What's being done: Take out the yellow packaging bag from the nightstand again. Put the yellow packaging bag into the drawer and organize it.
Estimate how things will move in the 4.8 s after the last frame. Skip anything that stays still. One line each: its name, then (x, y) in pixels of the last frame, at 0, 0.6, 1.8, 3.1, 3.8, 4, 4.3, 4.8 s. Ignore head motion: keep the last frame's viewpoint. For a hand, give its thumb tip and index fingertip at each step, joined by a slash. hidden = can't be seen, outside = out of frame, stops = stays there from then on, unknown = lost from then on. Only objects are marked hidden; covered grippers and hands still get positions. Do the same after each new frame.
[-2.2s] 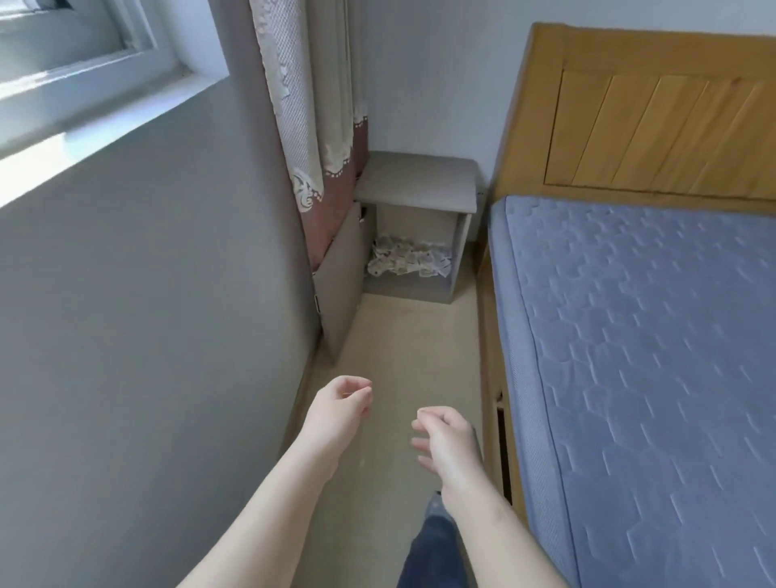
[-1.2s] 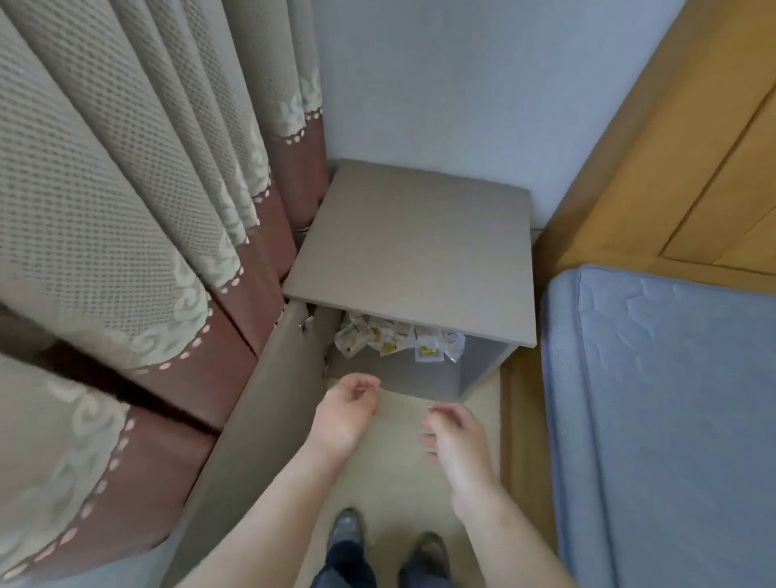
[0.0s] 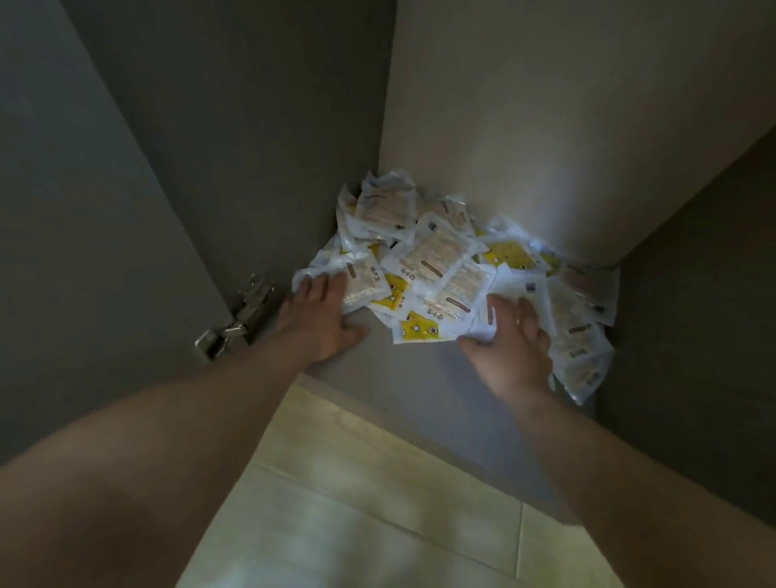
bunch of yellow and white packets: (430, 303) (389, 344) (406, 405) hidden hidden hidden hidden hidden
left hand: (365, 325)/(341, 265) (364, 357)/(369, 311) (337, 389)/(360, 375) unknown
right hand: (462, 332)/(490, 290) (375, 377)/(408, 311) (465, 454)/(455, 412) unknown

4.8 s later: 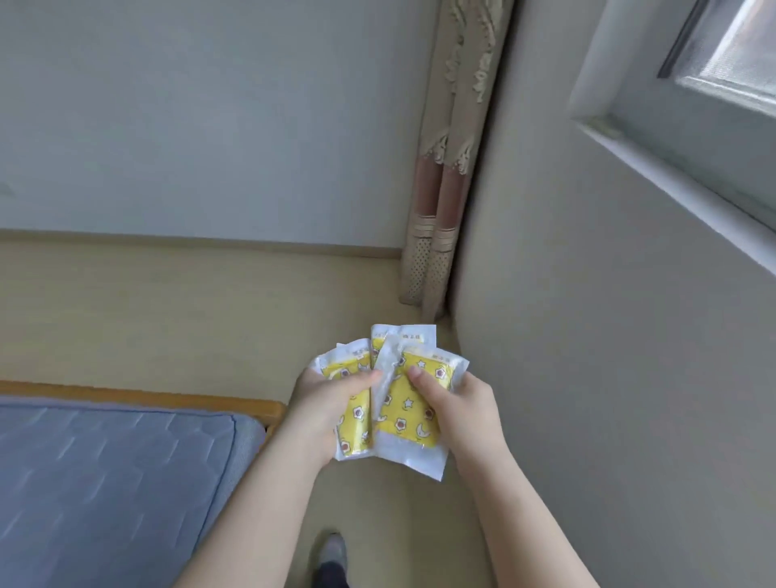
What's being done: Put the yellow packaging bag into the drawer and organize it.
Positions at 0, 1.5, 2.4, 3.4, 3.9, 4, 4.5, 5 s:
bunch of yellow and white packets: (390, 398) (170, 129) outside outside outside outside outside outside
left hand: (381, 373)/(372, 361) (147, 111)/(141, 116) outside outside outside outside outside outside
right hand: (405, 366)/(406, 377) (167, 118)/(167, 121) outside outside outside outside outside outside

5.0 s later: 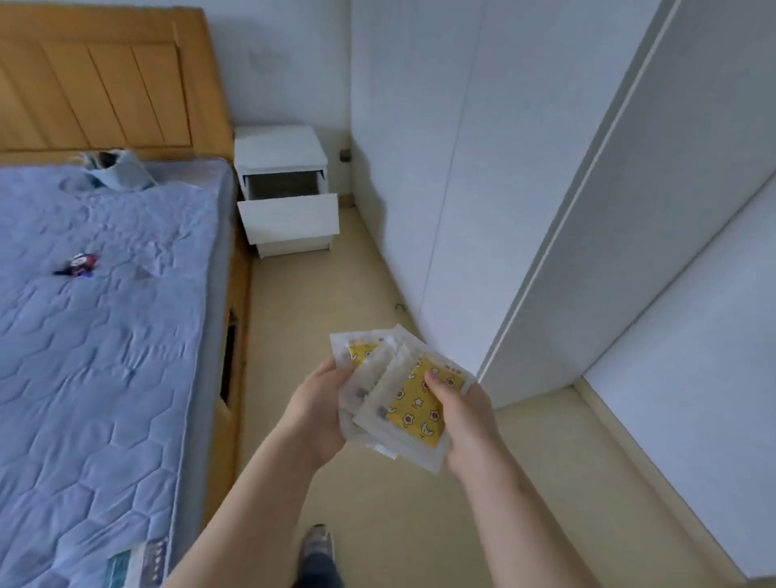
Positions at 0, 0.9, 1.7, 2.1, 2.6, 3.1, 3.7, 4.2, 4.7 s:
bunch of yellow and white packets: (400, 394) (291, 165) (270, 142) (287, 159) (304, 210) (301, 222) stops
left hand: (353, 360)/(375, 350) (265, 159)/(273, 164) (257, 141)/(258, 143) (274, 159)/(274, 162) (293, 208)/(291, 207) (288, 218)/(286, 217) (291, 219)/(290, 217) (288, 216)/(287, 219) (293, 214)/(298, 213)
right hand: (418, 365)/(420, 367) (298, 167)/(298, 168) (275, 141)/(277, 142) (289, 155)/(290, 156) (307, 206)/(308, 207) (304, 216)/(307, 219) stops

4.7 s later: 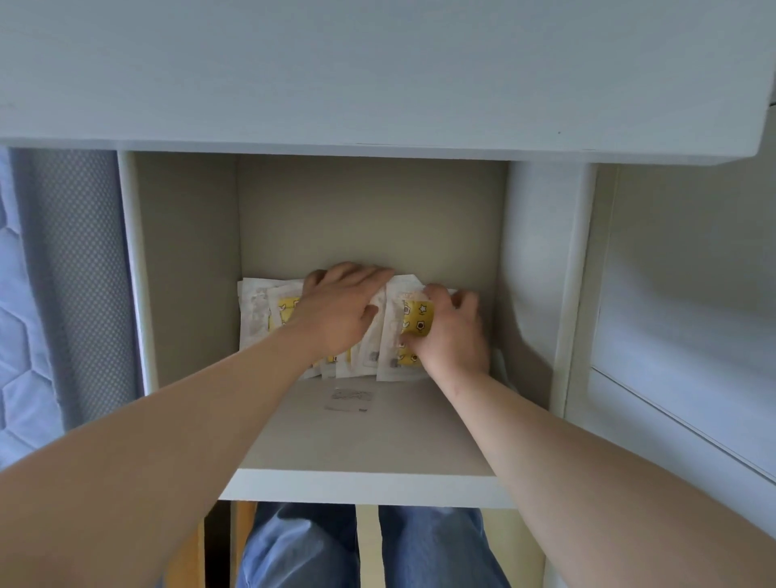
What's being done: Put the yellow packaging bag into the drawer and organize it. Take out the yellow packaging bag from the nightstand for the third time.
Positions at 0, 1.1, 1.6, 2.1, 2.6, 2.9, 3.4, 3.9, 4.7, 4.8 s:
bunch of yellow and white packets: (390, 330) (425, 383) (425, 383) hidden hidden hidden hidden hidden hidden hidden
left hand: (373, 297)/(393, 260) outside unknown
right hand: (404, 330)/(424, 288) outside unknown

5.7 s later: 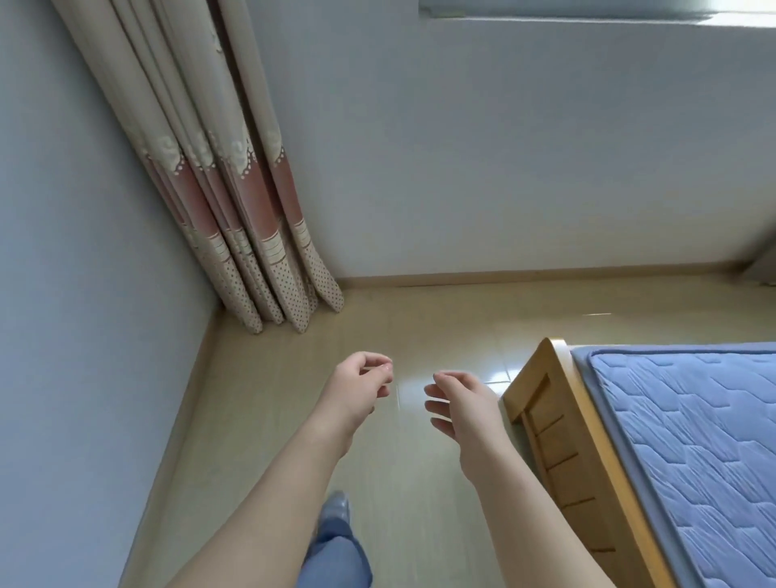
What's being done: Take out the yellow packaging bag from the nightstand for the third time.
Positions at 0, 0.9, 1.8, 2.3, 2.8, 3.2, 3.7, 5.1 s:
left hand: (388, 366)/(396, 366) (510, 130)/(513, 127) (722, 126)/(726, 125) outside outside outside outside outside
right hand: (436, 379)/(432, 378) (539, 146)/(537, 142) (730, 150)/(728, 144) outside outside outside outside outside

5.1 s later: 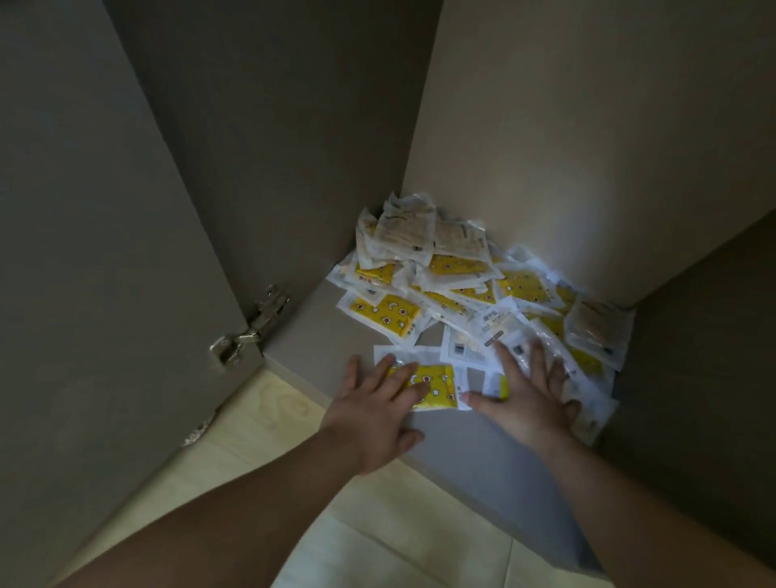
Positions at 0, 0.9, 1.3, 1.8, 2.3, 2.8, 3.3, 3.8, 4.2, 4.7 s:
stack of yellow and white packets: (455, 381) (443, 450) (468, 451) (431, 419) (413, 415) (389, 432) (386, 414) (364, 435) (342, 435) (285, 457)
pair of yellow and white packets: hidden (524, 365) (524, 365) (524, 365) (524, 365) (524, 365) (507, 362) (471, 424) (437, 442) (372, 455)
left hand: (422, 424)/(426, 371) (363, 424)/(395, 383) (357, 378)/(370, 349) (408, 448)/(419, 386) (401, 443)/(400, 391) (383, 409)/(380, 396) (388, 413)/(384, 395) (357, 429)/(357, 410) (339, 432)/(343, 414) (280, 453)/(295, 440)
right hand: (457, 390)/(494, 336) (476, 559)/(463, 455) (473, 428)/(477, 422) (478, 399)/(452, 411) (448, 381)/(431, 400) (410, 392)/(398, 394) (467, 395)/(512, 359) (411, 461)/(462, 388) (423, 481)/(419, 435) (408, 450)/(405, 455)

